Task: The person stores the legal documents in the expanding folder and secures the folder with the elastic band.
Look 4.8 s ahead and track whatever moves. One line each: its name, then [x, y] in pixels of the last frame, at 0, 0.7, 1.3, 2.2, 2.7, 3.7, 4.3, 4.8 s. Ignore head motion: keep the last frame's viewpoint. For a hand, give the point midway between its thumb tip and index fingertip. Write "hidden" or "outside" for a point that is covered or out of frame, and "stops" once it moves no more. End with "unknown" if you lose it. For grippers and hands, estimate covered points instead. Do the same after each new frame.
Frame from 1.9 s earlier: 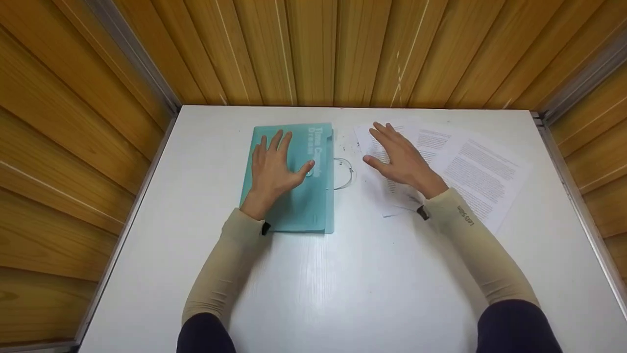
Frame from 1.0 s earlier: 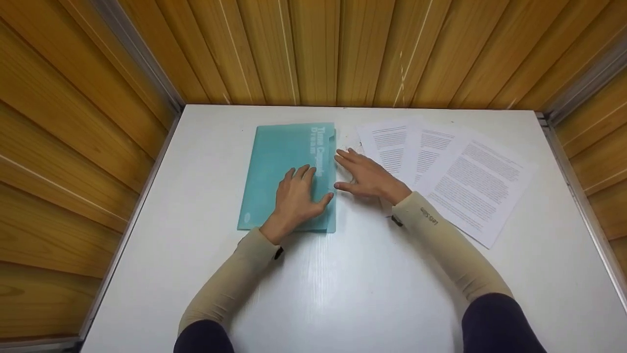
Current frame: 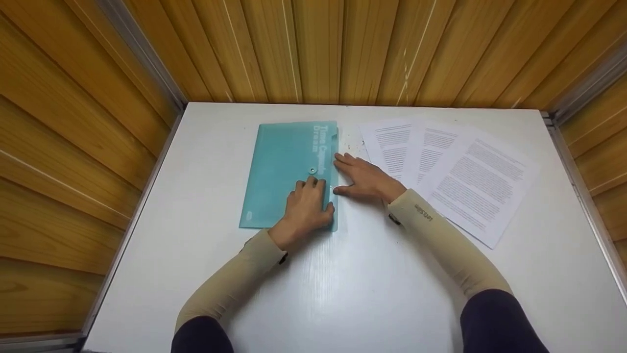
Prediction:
left hand: [332, 197] [328, 196] [330, 193] [322, 189] [309, 183] [288, 164] [278, 161] [284, 164]

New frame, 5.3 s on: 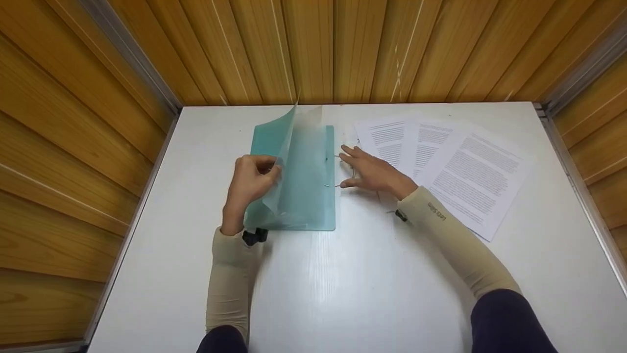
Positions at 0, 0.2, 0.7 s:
right hand: [346, 172] [356, 167] [387, 155]

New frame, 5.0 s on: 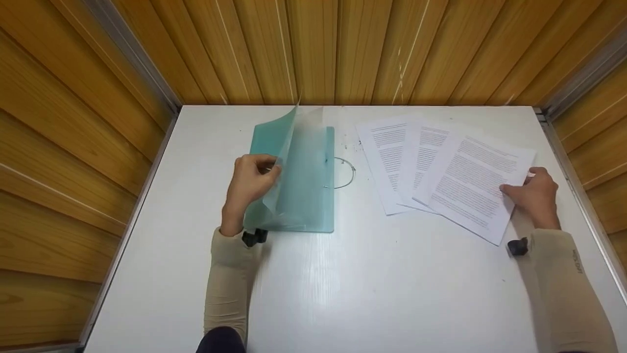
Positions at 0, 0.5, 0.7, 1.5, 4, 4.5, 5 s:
printed white document: [481, 184] [484, 184] [486, 183] [487, 181] [447, 162] [431, 160] hidden
right hand: [525, 182] [528, 184] [528, 184] [528, 187] [492, 158] [477, 156] unknown

